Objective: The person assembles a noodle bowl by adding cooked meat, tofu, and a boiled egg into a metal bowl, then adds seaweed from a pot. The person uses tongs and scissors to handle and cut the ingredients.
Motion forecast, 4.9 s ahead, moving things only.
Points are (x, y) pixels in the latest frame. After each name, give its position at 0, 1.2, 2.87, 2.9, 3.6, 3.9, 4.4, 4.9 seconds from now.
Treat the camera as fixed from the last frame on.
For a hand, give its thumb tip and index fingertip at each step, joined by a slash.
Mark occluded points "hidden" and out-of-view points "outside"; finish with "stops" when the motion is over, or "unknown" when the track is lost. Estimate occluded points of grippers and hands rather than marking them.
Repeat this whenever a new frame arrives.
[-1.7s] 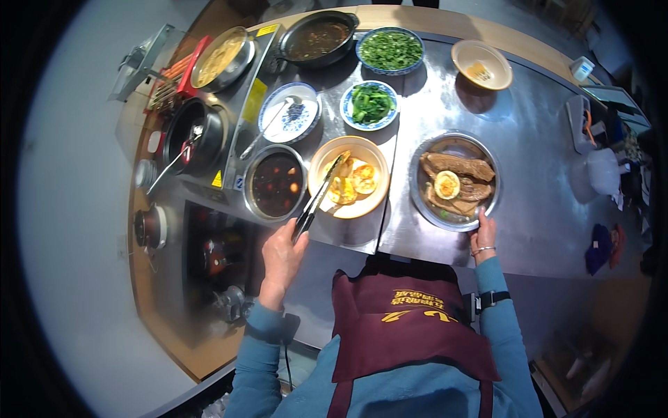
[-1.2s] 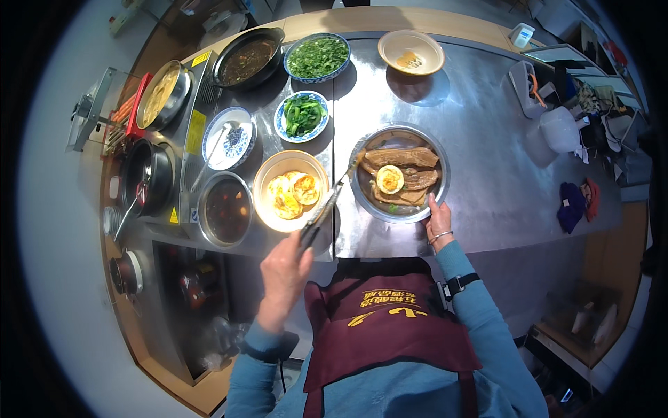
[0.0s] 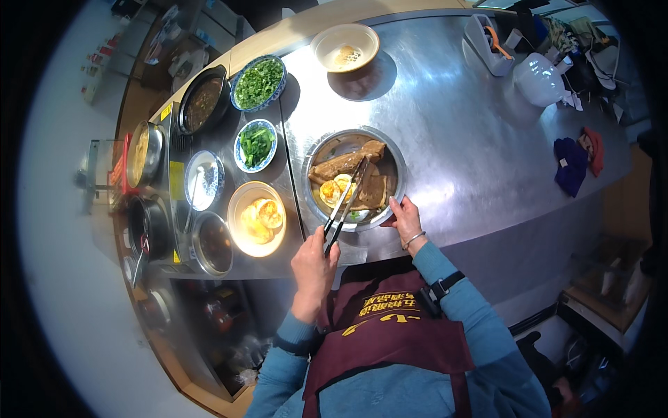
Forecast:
metal tongs with black handles: (345, 205) (328, 188) (283, 307) (284, 309) (265, 366) (223, 342) (205, 321) (186, 319)
left hand: (335, 246)/(323, 227) (320, 228)/(320, 220) (307, 342)/(313, 333) (310, 344)/(316, 336) (284, 379)/(290, 378) (241, 360)/(247, 362) (221, 340)/(228, 336) (200, 335)/(208, 335)
right hand: (390, 197)/(386, 197) (378, 190)/(374, 191) (396, 287)/(390, 276) (393, 282)/(387, 271) (347, 244)/(350, 247) (399, 194)/(392, 196) (369, 199)/(365, 204) (206, 294)/(208, 287)

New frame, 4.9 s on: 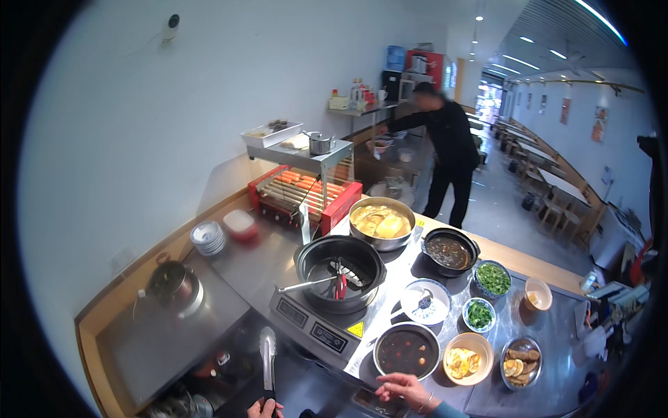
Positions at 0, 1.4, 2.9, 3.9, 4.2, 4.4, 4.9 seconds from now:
metal tongs with black handles: (268, 371) (155, 297) (155, 295) (156, 303) (154, 300) (153, 296) (162, 294)
small metal ladle: hidden (189, 277) hidden (176, 286) (214, 289) (248, 290) (360, 282)
left hand: (271, 399)/(279, 406) (151, 313)/(142, 308) (148, 309)/(142, 305) (151, 315)/(144, 306) (149, 313)/(143, 307) (154, 309)/(146, 303) (160, 305)/(152, 301)
right hand: (385, 385)/(377, 379) (200, 286)/(200, 270) (189, 334)/(196, 329) (187, 301)/(187, 299) (182, 292)/(185, 292) (219, 298)/(216, 295) (358, 299)/(365, 299)

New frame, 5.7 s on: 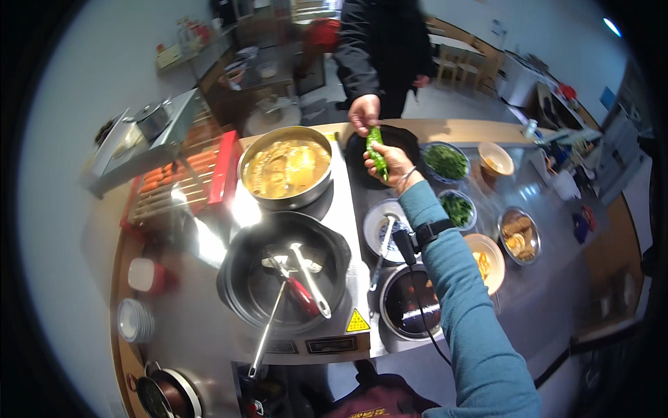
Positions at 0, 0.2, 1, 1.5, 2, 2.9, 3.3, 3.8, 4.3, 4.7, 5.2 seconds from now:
metal tongs with black handles: hidden hidden hidden (164, 414) (164, 417) (162, 404) (160, 410) (154, 416) (145, 417) outside (179, 406)
metal bowl of meat and tofu: (519, 235) (519, 235) (518, 236) (528, 234) (519, 231) (242, 372) (241, 371) (236, 372) (234, 372) (233, 373) (227, 378)
fried egg: (515, 243) (515, 243) (514, 246) (530, 241) (474, 292) (263, 382) (263, 381) (259, 383) (256, 382) (254, 383) (247, 389)
green chili peppers: (377, 153) (440, 204) (531, 269) (542, 269) (489, 315) (227, 392) (233, 387) (232, 392) (234, 394) (237, 391) (242, 393)
clump of seaweed: hidden hidden hidden hidden hidden hidden (151, 387) (140, 390) (132, 394) (128, 396) (172, 380)
left hand: outside outside outside outside outside (171, 417)/(164, 416) outside outside outside outside outside
right hand: (371, 141)/(365, 149) (419, 191)/(413, 196) (527, 256)/(521, 255) (544, 252)/(541, 250) (555, 285)/(532, 300) (261, 375)/(261, 363) (262, 372)/(263, 362) (259, 374)/(263, 368) (257, 374)/(261, 369) (258, 374)/(261, 368) (259, 379)/(264, 373)

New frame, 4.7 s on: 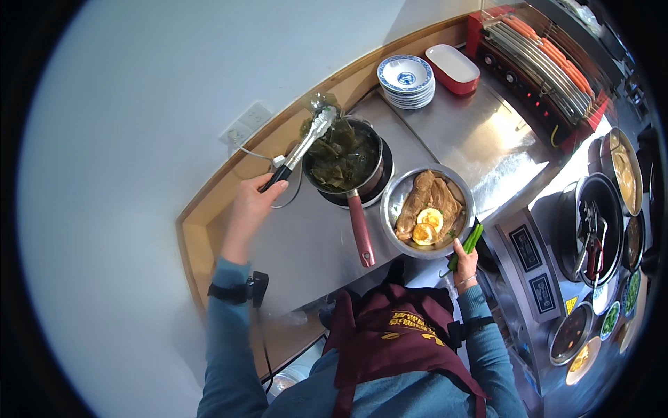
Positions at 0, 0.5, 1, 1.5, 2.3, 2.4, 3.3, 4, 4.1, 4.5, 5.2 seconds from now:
metal tongs with black handles: (299, 150) (411, 197) (421, 213) (313, 176) (320, 164) (317, 164) (405, 207) (384, 197) (387, 184) (396, 180) (399, 193)
clump of seaweed: (326, 121) (427, 169) (427, 206) (419, 196) (420, 195) (420, 195) (426, 201) hidden hidden hidden hidden
clump of seaweed: hidden hidden hidden hidden (349, 146) (348, 144) (416, 181) (413, 193) (413, 193) (422, 191) (420, 189)
left hand: (285, 183)/(281, 185) (368, 222)/(358, 211) (388, 233)/(373, 223) (299, 206)/(280, 198) (312, 187)/(302, 186) (309, 187)/(299, 186) (361, 233)/(351, 224) (334, 232)/(333, 205) (340, 213)/(344, 188) (345, 202)/(343, 193) (370, 233)/(355, 221)
right hand: (456, 239)/(458, 237) (455, 245)/(457, 243) (452, 249)/(456, 247) stops

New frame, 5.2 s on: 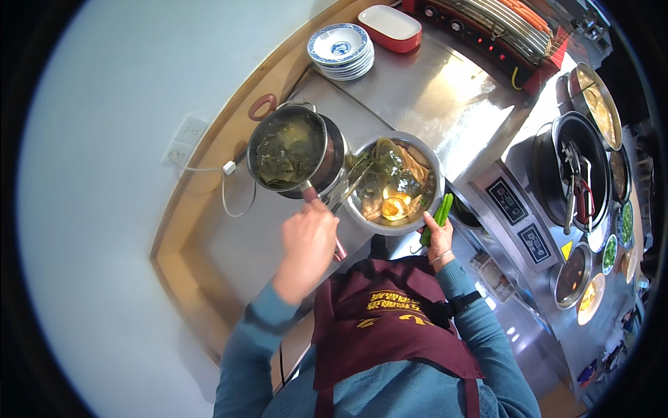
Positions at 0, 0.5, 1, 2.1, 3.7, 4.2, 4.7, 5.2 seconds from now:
metal tongs with black handles: (347, 184) (408, 195) (383, 199) (506, 316) (602, 336) stops
metal bowl of meat and tofu: (392, 183) (386, 183) (375, 182) (461, 248) (605, 326) stops
green chili peppers: (438, 218) (433, 221) (428, 213) (490, 339) (593, 371) (592, 369) (582, 387) (584, 390)
clump of seaweed: (378, 165) (375, 165) (380, 169) (518, 290) hidden hidden hidden hidden
left hand: (334, 225)/(315, 216) (395, 236)/(380, 226) (370, 226)/(357, 217) (459, 284)/(458, 279) (585, 380)/(589, 372) (593, 370)/(593, 365) (584, 385)/(583, 381) (586, 390)/(585, 386)
right hand: (425, 212)/(427, 212) (423, 217)/(426, 216) (413, 217)/(419, 214) (482, 347)/(488, 333) (591, 377)/(594, 369) unknown

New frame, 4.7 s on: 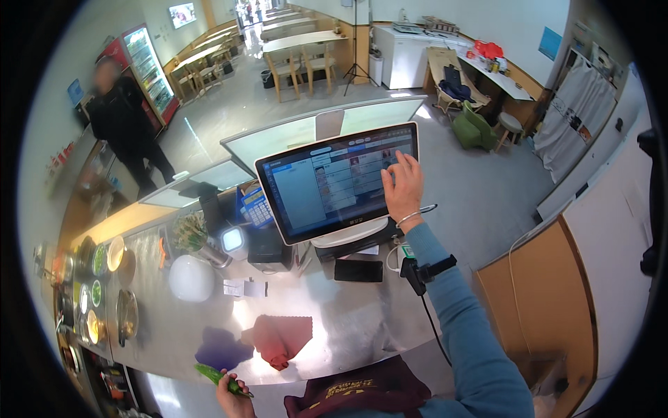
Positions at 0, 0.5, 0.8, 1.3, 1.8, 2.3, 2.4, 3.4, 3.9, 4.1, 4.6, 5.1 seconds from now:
green chili peppers: (221, 379) (234, 381) (236, 383) (235, 381) (241, 377) stops
left hand: (226, 373)/(229, 368) (238, 377)/(234, 371) (240, 379)/(238, 373) (239, 377)/(238, 372) (246, 374)/(244, 368) stops
right hand: (384, 172)/(391, 172) (332, 222)/(339, 215) (313, 212)/(320, 203) (330, 206)/(337, 195) (362, 186)/(368, 178) (329, 196)/(336, 185) (330, 196)/(336, 186) (358, 232)/(361, 222) (359, 231)/(362, 218) (364, 222)/(367, 213) (368, 213)/(373, 203) (384, 196)/(389, 187)

